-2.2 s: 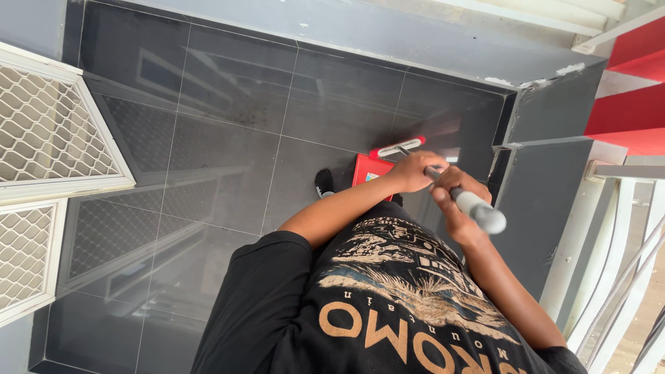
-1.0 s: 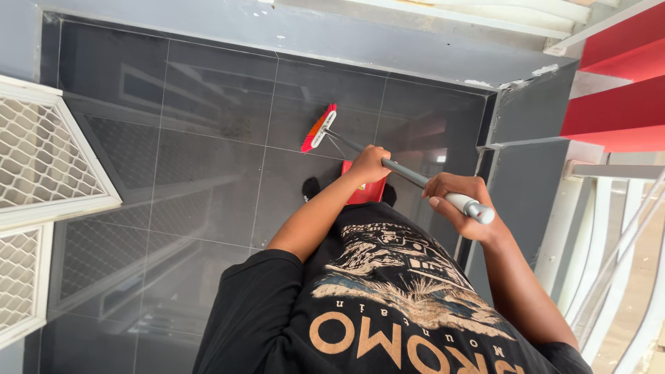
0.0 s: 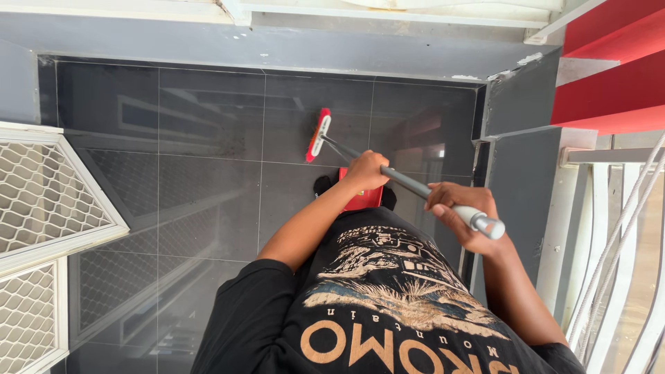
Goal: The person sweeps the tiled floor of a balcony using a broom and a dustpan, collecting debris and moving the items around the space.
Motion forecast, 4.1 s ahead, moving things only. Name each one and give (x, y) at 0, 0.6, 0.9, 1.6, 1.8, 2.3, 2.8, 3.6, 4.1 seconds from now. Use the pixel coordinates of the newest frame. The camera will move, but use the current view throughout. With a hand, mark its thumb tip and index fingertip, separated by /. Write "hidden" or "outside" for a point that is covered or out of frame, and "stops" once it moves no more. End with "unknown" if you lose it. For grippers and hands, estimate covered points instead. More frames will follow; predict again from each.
red and white broom with gray handle: (392, 175) (366, 173) (392, 181) (382, 167) (395, 169) (344, 165) (335, 170) (406, 172) (416, 182)
left hand: (391, 172)/(382, 174) (367, 173)/(366, 170) (390, 181)/(382, 178) (382, 164)/(381, 160) (395, 165)/(386, 166) (340, 164)/(337, 164) (338, 170)/(333, 168) (400, 169)/(395, 171) (411, 179)/(401, 179)
right hand: (433, 204)/(445, 215) (397, 204)/(403, 209) (426, 210)/(438, 218) (408, 191)/(414, 199) (427, 189)/(428, 195) (387, 177)/(384, 186) (371, 183)/(366, 183) (459, 176)/(457, 191) (460, 201)/(466, 219)

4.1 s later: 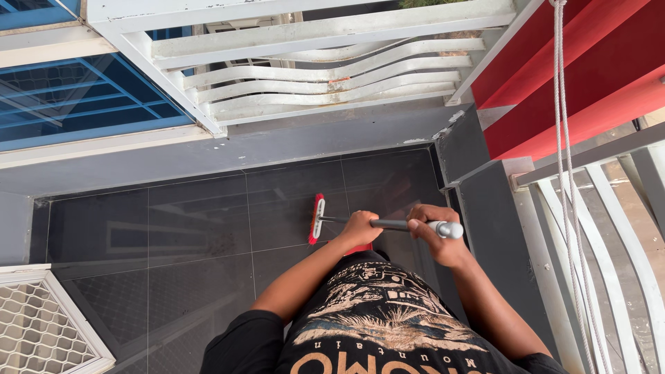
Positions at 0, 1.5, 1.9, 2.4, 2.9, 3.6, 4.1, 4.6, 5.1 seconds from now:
red and white broom with gray handle: (381, 223) (373, 207) (384, 207) (325, 216) (316, 220) (385, 212) (368, 217) (311, 221) (315, 221)
left hand: (382, 226)/(374, 229) (373, 211)/(369, 213) (384, 212)/(380, 216) (323, 219)/(321, 220) (312, 224)/(313, 225) (386, 216)/(382, 220) (367, 225)/(363, 225) (316, 227)/(308, 223) (317, 226)/(311, 224)
right hand: (411, 221)/(421, 235) (397, 196)/(405, 207) (402, 199)/(416, 209) (362, 211)/(360, 214) (343, 222)/(349, 225) (400, 204)/(408, 208) (387, 220)/(397, 224) (344, 227)/(344, 226) (345, 226)/(347, 228)

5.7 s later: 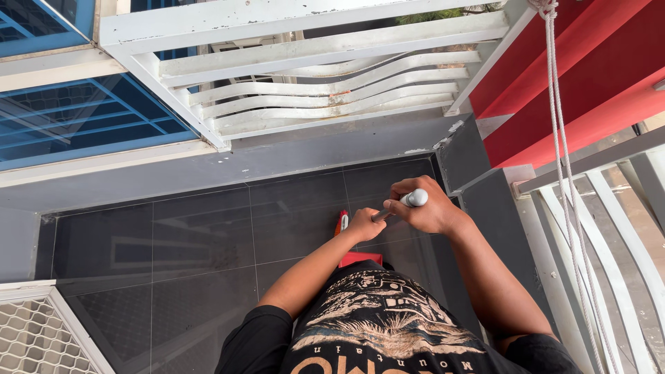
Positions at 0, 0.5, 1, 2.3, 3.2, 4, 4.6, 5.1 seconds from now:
red and white broom with gray handle: (381, 215) (369, 221) (312, 218) (323, 211) (376, 208) (397, 220) (428, 238) (419, 236)
left hand: (383, 222)/(380, 225) (366, 228)/(364, 230) (312, 224)/(307, 218) (324, 216)/(319, 214) (381, 210)/(379, 209) (392, 212)/(389, 214) (416, 254)/(410, 251) (414, 251)/(399, 250)
right hand: (388, 205)/(396, 206) (385, 216)/(392, 217) (332, 225)/(335, 225) (344, 224)/(342, 217) (392, 218)/(391, 213) (391, 226)/(392, 217) (431, 242)/(431, 227) (410, 238)/(410, 231)

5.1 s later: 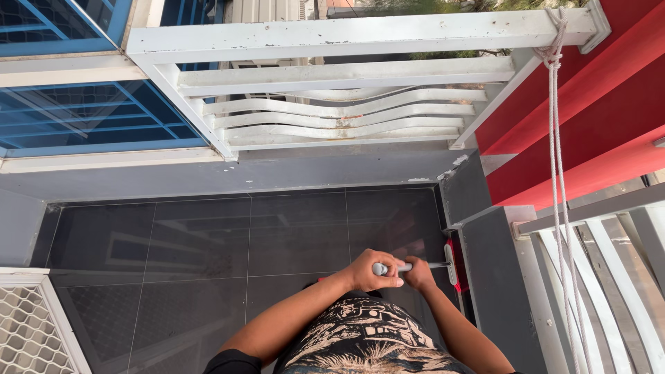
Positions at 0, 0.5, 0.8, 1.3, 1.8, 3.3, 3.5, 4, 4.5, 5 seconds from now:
red and white broom with gray handle: (408, 267) (375, 257) (352, 252) (377, 258) (395, 262) (384, 249) (361, 250) (351, 245) (387, 248) (351, 245)
left hand: (400, 282)/(386, 279) (371, 265)/(353, 266) (365, 258)/(347, 262) (358, 271)/(345, 275) (380, 279)/(367, 277) (367, 265)/(352, 265) (351, 259)/(337, 261) (335, 252)/(316, 253) (374, 266)/(360, 264) (360, 273)/(344, 270)
right hand: (401, 268)/(401, 261) (363, 265)/(362, 257) (344, 260)/(344, 257) (381, 263)/(380, 257) (389, 263)/(394, 258) (380, 251)/(381, 243) (361, 254)/(359, 249) (350, 251)/(351, 247) (387, 247)/(386, 243) (340, 261)/(340, 253)

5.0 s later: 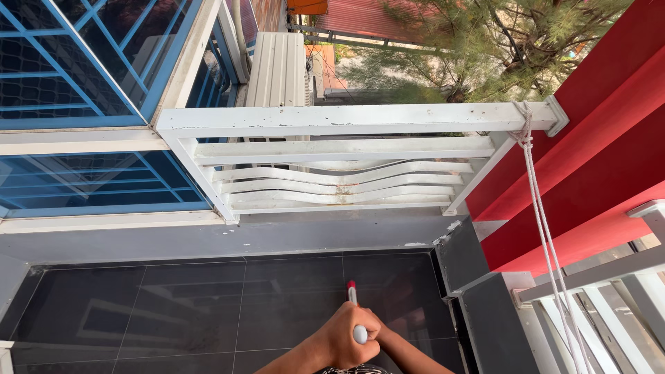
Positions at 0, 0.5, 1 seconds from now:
red and white broom with gray handle: (355, 312) (378, 305) (379, 301)
left hand: (369, 342)/(353, 338) (375, 330)/(356, 330) (371, 326)/(357, 325)
right hand: (342, 331)/(342, 322) (374, 308)/(374, 295) (368, 299)/(376, 299)

